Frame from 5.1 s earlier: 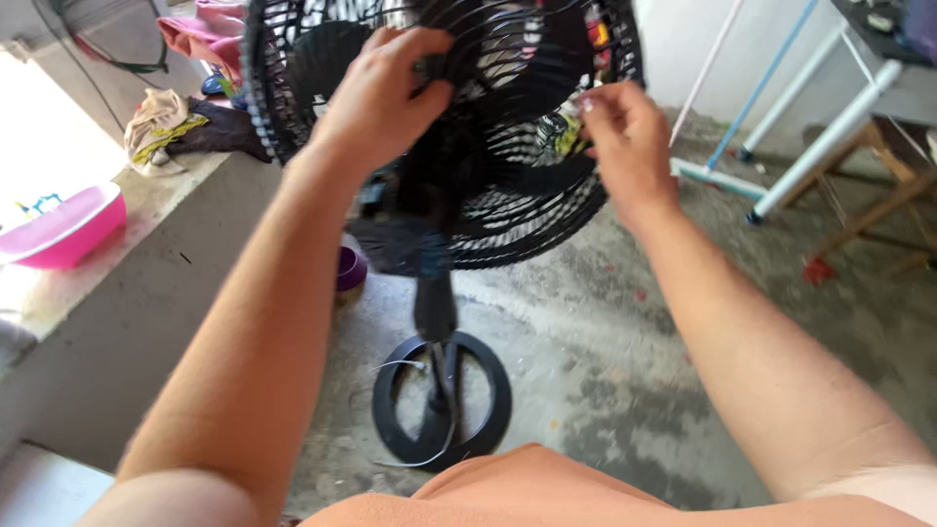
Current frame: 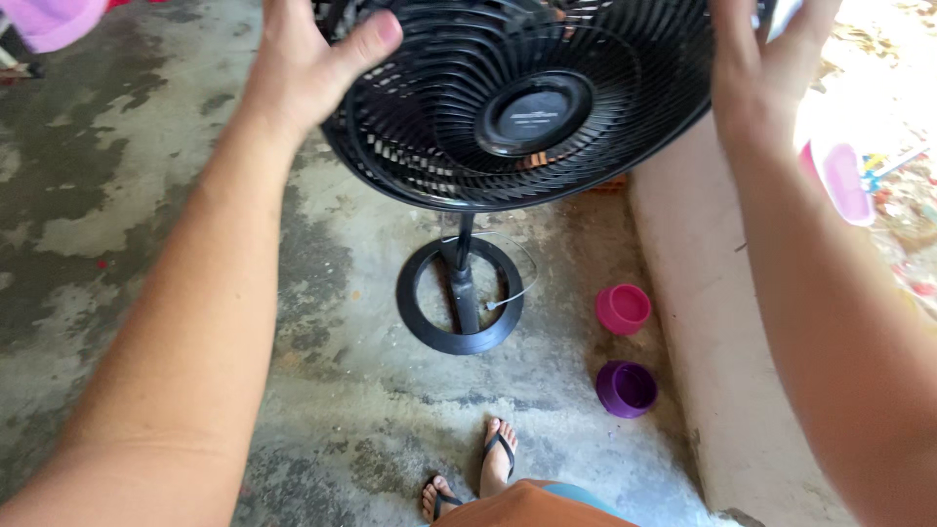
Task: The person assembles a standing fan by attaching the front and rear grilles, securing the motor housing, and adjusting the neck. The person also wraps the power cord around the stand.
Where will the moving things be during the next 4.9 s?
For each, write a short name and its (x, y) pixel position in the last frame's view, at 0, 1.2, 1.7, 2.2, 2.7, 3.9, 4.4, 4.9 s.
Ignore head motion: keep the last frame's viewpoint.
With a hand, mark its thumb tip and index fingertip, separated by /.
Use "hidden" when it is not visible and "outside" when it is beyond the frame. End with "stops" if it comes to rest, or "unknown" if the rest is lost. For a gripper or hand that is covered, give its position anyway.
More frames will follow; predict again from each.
black standing fan: (505, 132) (501, 141) (492, 140) (519, 96) (517, 120) (497, 134) stops
left hand: (389, 57)/outside (390, 145)/(363, 96) (386, 164)/(358, 108) (453, 195)/(421, 139) (472, 181)/(469, 139) (479, 165)/(481, 146) stops
right hand: (734, 8)/(736, 29) (474, 169)/(485, 176) (468, 170)/(485, 178) (478, 173)/(493, 182) (475, 185)/(492, 187) (457, 190)/(468, 179) stops

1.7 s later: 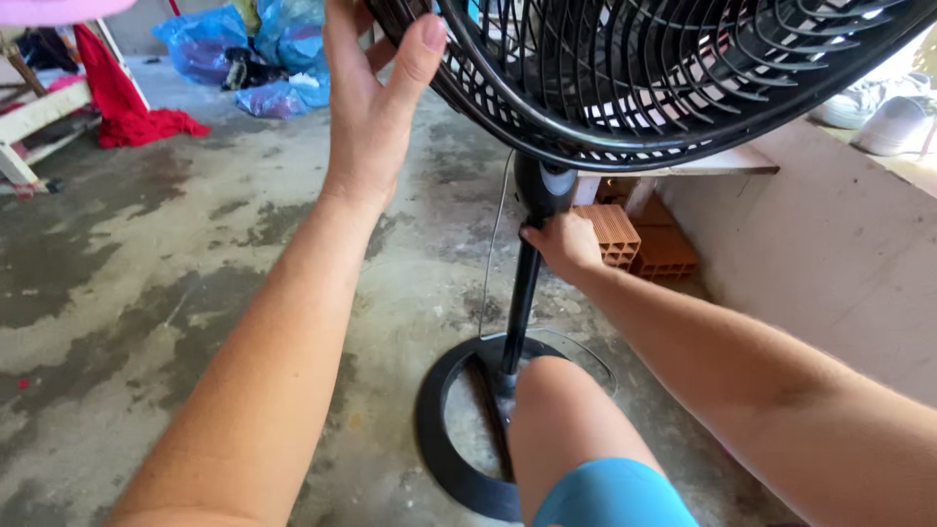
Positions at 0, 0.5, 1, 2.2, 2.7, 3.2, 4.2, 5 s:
black standing fan: (586, 124) (588, 125) (596, 140) (568, 162) (566, 170) stops
left hand: (430, 46)/outside (526, 215)/(465, 160) (544, 218)/(534, 162) (552, 195)/(552, 172) stops
right hand: (524, 230)/(546, 243) (537, 236)/(557, 250) (531, 256)/(555, 262) (508, 261)/(522, 247) (505, 255)/(522, 242) (507, 254)/(520, 239) (505, 241)/(531, 227) (505, 246)/(524, 234)

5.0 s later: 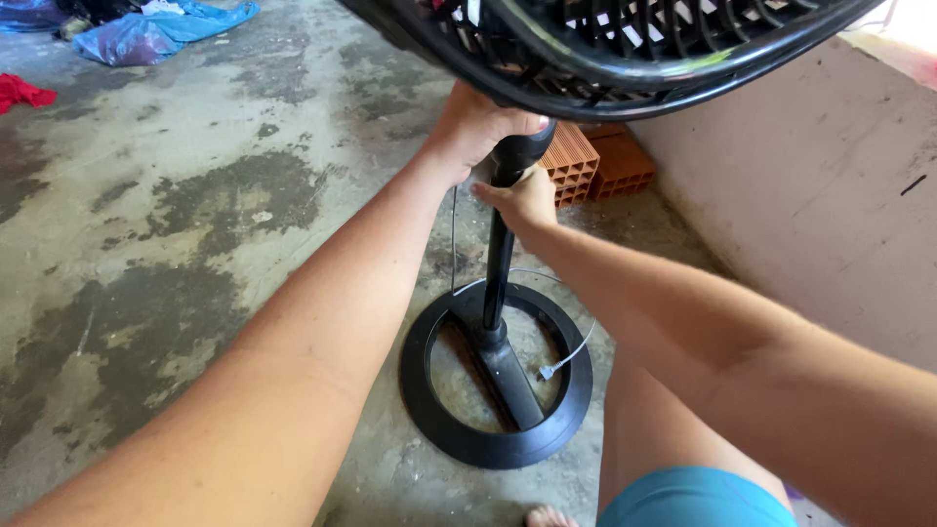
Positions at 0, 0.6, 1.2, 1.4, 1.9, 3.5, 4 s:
black standing fan: (556, 95) (566, 97) (578, 92) (584, 84) (581, 65) (588, 64) (566, 63)
left hand: (540, 125)/(537, 93) (545, 127)/(537, 64) (576, 129)/(527, 51) (578, 129)/(561, 86) (567, 136)/(559, 104) (377, 39)/(388, 4) (566, 123)/(524, 80)
right hand: (475, 195)/(495, 177) (491, 213)/(487, 186) (503, 195)/(506, 171) (503, 187)/(510, 171) (500, 208)/(507, 185) (652, 104)/(629, 72) (491, 190)/(496, 174)

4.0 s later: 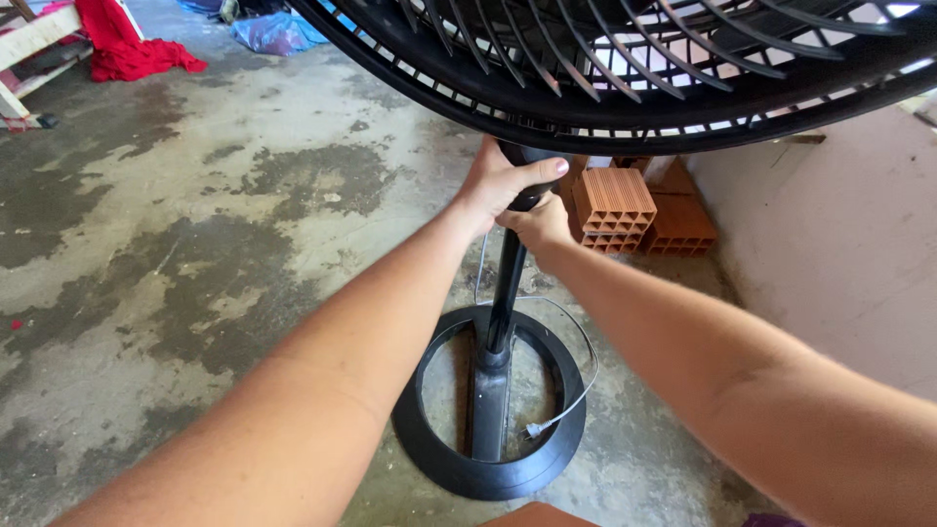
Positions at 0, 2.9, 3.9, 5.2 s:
black standing fan: (571, 117) hidden (384, 116) (384, 116)
grey power cord with plug: (580, 328) (580, 328) (580, 328) (415, 199)
left hand: (557, 167)/(533, 126) outside (316, 67)/(345, 87) outside

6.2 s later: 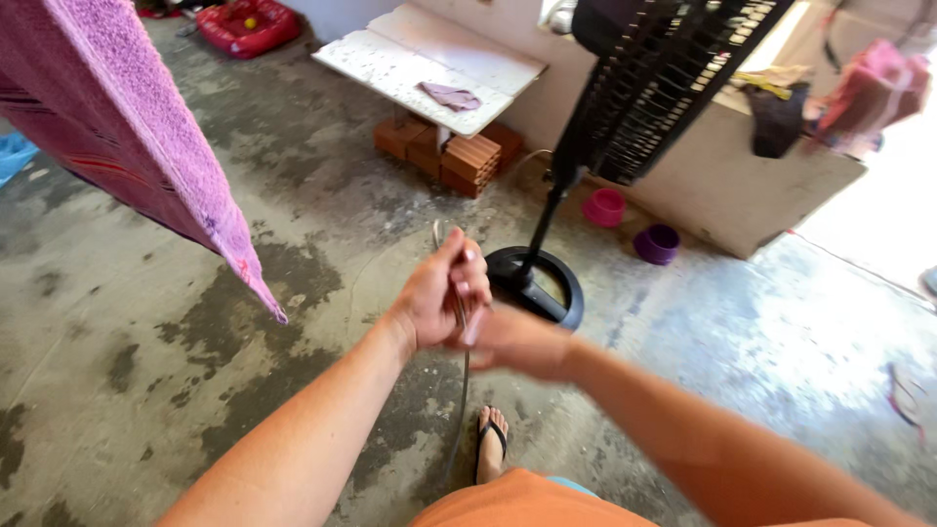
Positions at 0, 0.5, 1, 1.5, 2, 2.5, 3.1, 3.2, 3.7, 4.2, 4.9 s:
grey power cord with plug: (463, 322) (537, 394) (548, 498) (540, 493) (531, 439) (576, 263) (624, 151) (589, 185) (530, 190) (515, 91) (525, 30)
left hand: (454, 232)/(467, 262) (545, 412)/(569, 415) (486, 365)/(508, 363) (483, 405)/(490, 392) (553, 392)/(552, 388) (512, 320)/(525, 278) (532, 274)/(527, 292) (537, 259)/(528, 277) (514, 170)/(506, 172) (486, 147)/(493, 145) (501, 19)/outside
right hand: (463, 337)/(451, 342) (556, 315)/(541, 347) outside (664, 395)/(640, 388) (562, 380)/(544, 388) (642, 246)/(618, 273) (676, 85)/(658, 98) (619, 127)/(618, 134) (535, 147)/(532, 173) (544, 12)/(535, 13) (507, 5)/(509, 29)

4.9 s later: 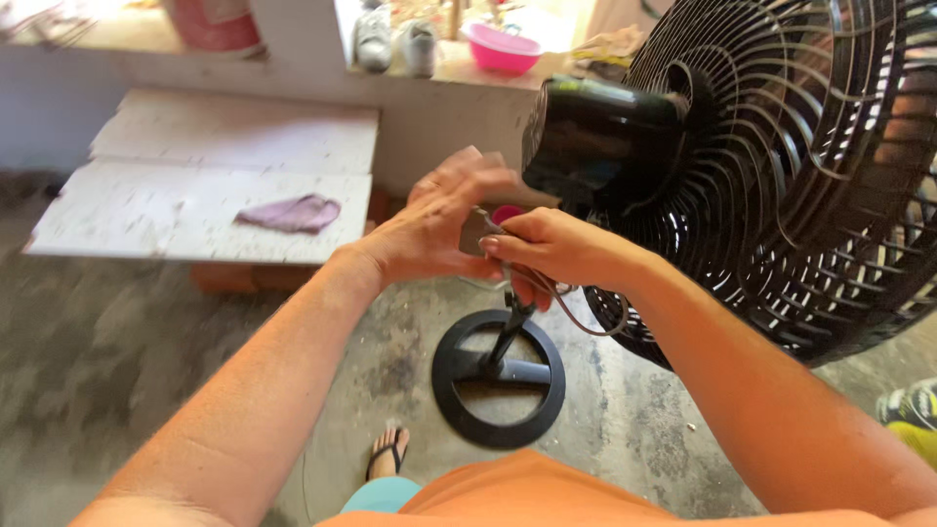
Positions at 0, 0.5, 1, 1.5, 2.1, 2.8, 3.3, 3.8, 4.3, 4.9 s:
grey power cord with plug: (564, 293) (573, 150) (681, 148) (546, 161) (506, 249) (634, 180) (589, 285) (675, 301) (561, 249) (616, 234)
left hand: (491, 268)/(501, 190) (618, 30)/(597, 44) outside (461, 172)/(488, 153) (609, 178)/(592, 186) (548, 19)/(549, 56) (527, 169)/(550, 170) (462, 345)/(469, 358) (616, 117)/(671, 129) (545, 175)/(559, 177)
right hand: (493, 242)/(508, 274) (636, 73)/(705, 38) (620, 143)/(612, 152) (615, 132)/(640, 86) (690, 186)/(569, 187) (586, 190)/(566, 204) (624, 98)/(624, 76) (572, 254)/(568, 253) (652, 297)/(585, 312) (616, 90)/(620, 76)

